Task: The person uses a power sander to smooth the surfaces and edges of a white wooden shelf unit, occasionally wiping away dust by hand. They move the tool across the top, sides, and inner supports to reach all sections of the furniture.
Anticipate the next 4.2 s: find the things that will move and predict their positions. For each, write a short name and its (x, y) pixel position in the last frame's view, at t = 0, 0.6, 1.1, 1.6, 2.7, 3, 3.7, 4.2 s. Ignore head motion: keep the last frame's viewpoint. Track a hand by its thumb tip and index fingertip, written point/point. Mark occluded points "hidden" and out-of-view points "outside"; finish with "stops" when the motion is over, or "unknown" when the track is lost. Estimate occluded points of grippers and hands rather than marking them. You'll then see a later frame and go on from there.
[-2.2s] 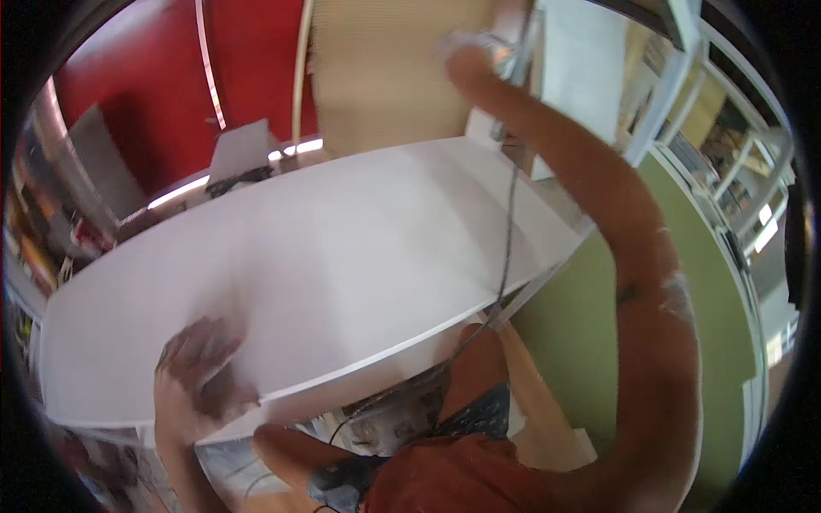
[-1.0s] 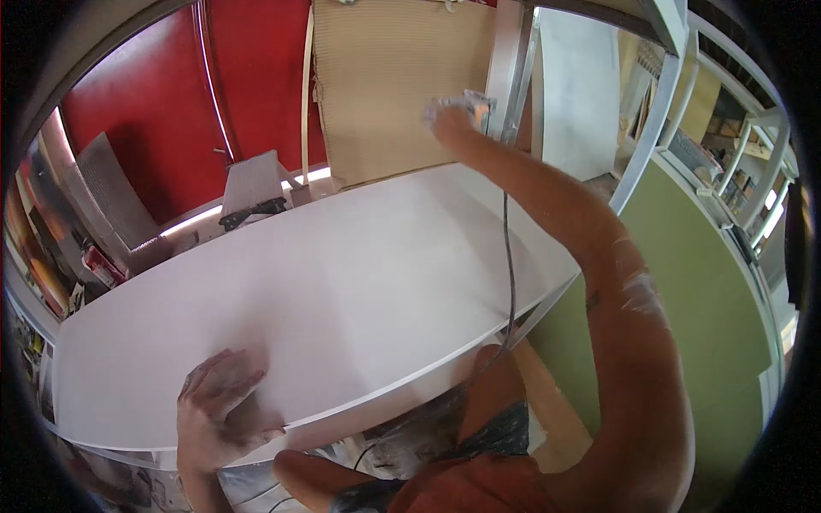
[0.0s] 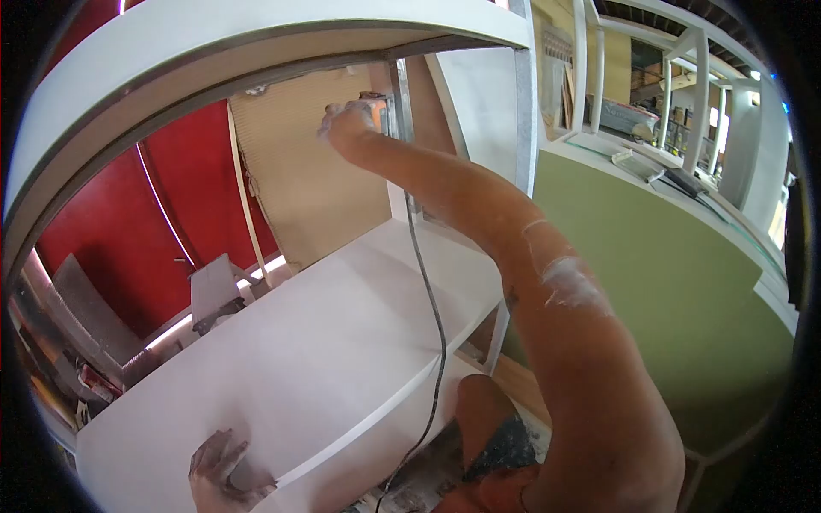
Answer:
orange and grey power sander: (371, 113) (378, 182) (371, 95) (372, 176) (378, 141) (387, 126) (378, 88) (388, 117)
left hand: (267, 482)/(241, 445) (275, 491)/(244, 451) (271, 491)/(243, 445) (277, 495)/(241, 442) (271, 489)/(245, 449) (269, 486)/(244, 449) (283, 495)/(249, 441) (279, 495)/(249, 440)
right hand: (348, 141)/(328, 128) (366, 210)/(344, 203) (345, 120)/(319, 109) (357, 200)/(349, 195) (382, 160)/(394, 114) (386, 143)/(414, 103) (378, 104)/(408, 61) (391, 132)/(420, 91)

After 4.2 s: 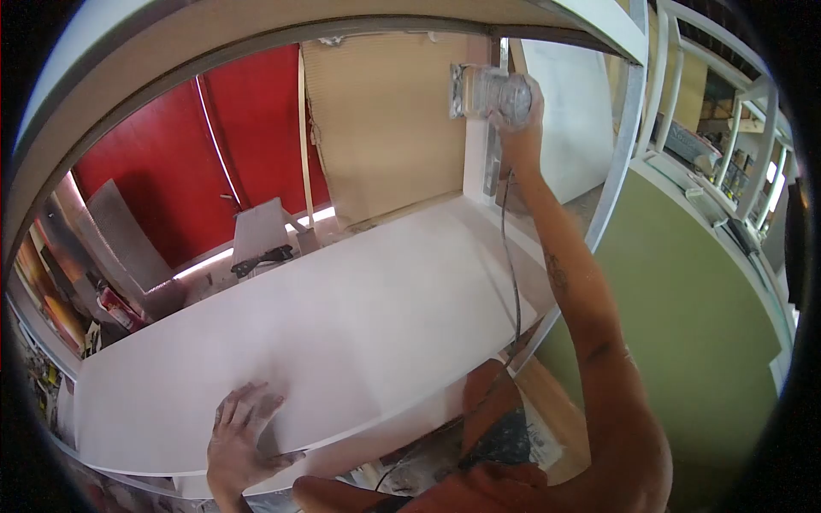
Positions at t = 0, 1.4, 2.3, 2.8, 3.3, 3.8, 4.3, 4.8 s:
orange and grey power sander: (489, 95) (491, 94) (475, 178) (483, 183) (493, 180) stops
left hand: (297, 462)/(281, 403) (296, 458)/(280, 400) (334, 392)/(338, 351) (508, 232)/(501, 192) (507, 173)/(494, 161) (510, 169)/(502, 161) (499, 169)/(493, 162) (508, 161)/(499, 153)
right hand: (489, 111)/(526, 77) (490, 102)/(529, 75) (502, 176)/(495, 177) (511, 180)/(486, 173) (514, 178)/(488, 166) (517, 179)/(491, 166) (511, 178)/(494, 169) (509, 174)/(491, 164)

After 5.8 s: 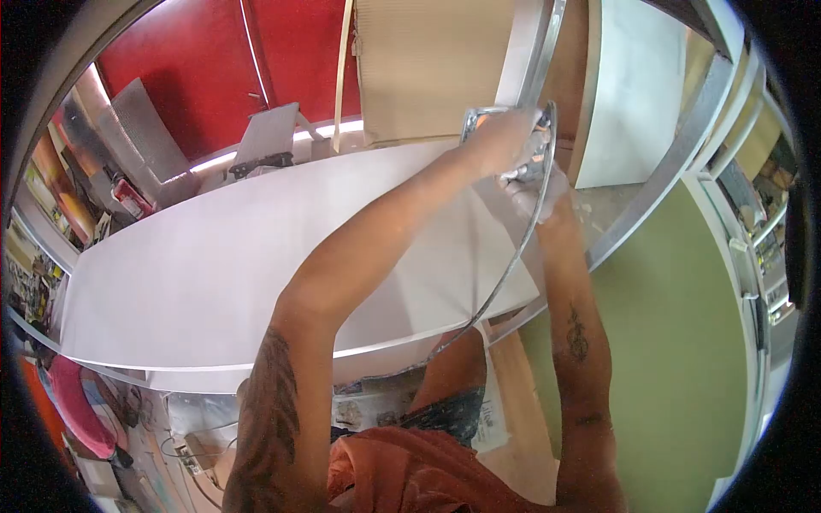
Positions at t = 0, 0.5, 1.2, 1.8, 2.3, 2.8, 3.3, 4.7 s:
orange and grey power sander: (513, 141) (514, 143) (522, 109) (508, 137) (504, 144) (539, 81) (513, 118) (450, 156)
left hand: (545, 134)/(532, 129) (538, 145)/(533, 135) (554, 96)/(544, 94) (536, 135)/(532, 127) (530, 139)/(531, 132) (564, 61)/(555, 58) (539, 109)/(537, 105) (240, 342)/(251, 302)
right hand: (537, 152)/(522, 139) (536, 155)/(518, 146) (532, 128)/(527, 132) (511, 163)/(509, 146) (526, 148)/(510, 143) (532, 94)/(527, 88) (515, 140)/(521, 123) (435, 136)/(423, 106)

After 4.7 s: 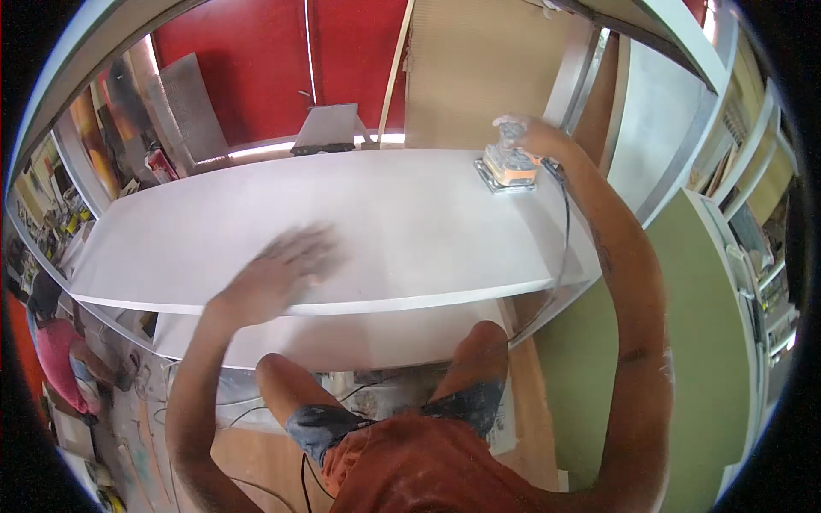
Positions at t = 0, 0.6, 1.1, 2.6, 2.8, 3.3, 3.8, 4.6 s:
orange and grey power sander: (508, 160) (492, 134) (342, 137) (228, 244) (209, 244) (209, 260) (224, 281) (225, 284)
left hand: (321, 281)/(336, 248) (176, 254)/(168, 237) (179, 257)/(180, 238) (171, 250)/(169, 231) (158, 241)/(161, 226) (162, 246)/(163, 232) (167, 255)/(168, 236) (177, 289)/(172, 271)
right hand: (499, 143)/(490, 119) (479, 120)/(479, 101) (324, 122)/(330, 106) (212, 230)/(204, 191) (192, 235)/(180, 197) (196, 251)/(177, 211) (218, 274)/(193, 238) (218, 270)/(193, 232)

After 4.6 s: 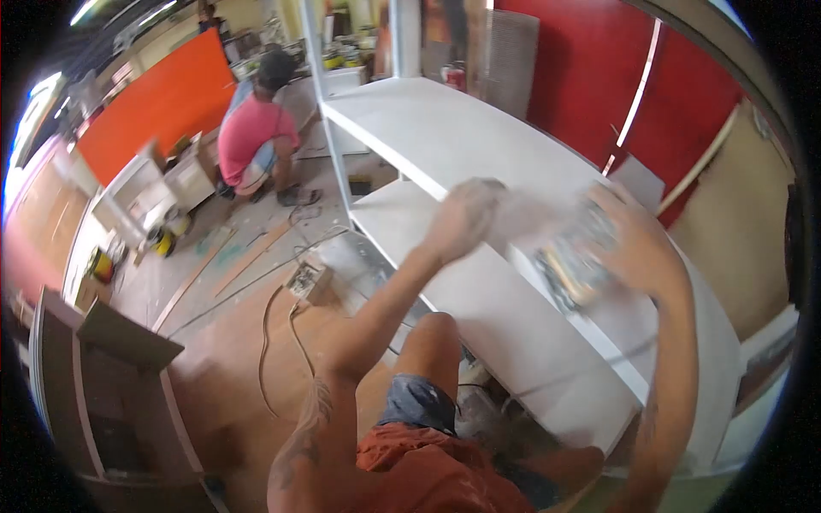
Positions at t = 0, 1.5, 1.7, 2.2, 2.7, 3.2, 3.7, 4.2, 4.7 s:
orange and grey power sander: (577, 260) (720, 390) (725, 401) (691, 418) (597, 318) (700, 459) (709, 479) (694, 487) (686, 486)
left hand: (494, 209)/(501, 190) (534, 274)/(556, 229) (550, 285)/(589, 242) (560, 281)/(598, 248) (585, 217)/(593, 224) (550, 284)/(583, 282) (562, 283)/(596, 267) (644, 370)/(671, 360) (642, 388)/(683, 365)
right hand: (584, 247)/(585, 196) (724, 391)/(744, 349) (736, 392)/(756, 370) (690, 421)/(731, 411) (552, 332)/(595, 290) unknown

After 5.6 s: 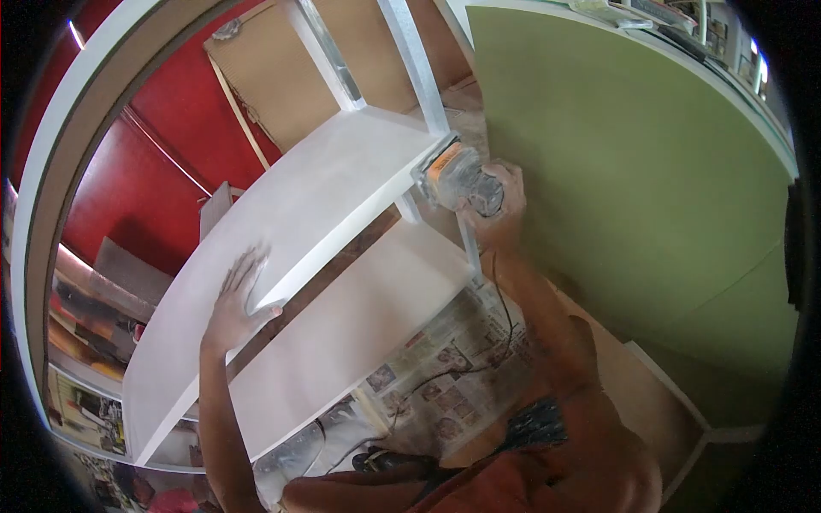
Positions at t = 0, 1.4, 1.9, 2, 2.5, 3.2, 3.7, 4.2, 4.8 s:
orange and grey power sander: (458, 177) (460, 170) (463, 164) (470, 167) (461, 160) (478, 172) (456, 185) (461, 190) (466, 194)
right hand: (463, 200)/(484, 167) (467, 193)/(483, 158) (470, 175)/(493, 144) (474, 179)/(496, 147) (469, 178)/(490, 143) (476, 180)/(504, 156) (450, 200)/(480, 173) (466, 204)/(493, 179) (466, 213)/(488, 181)

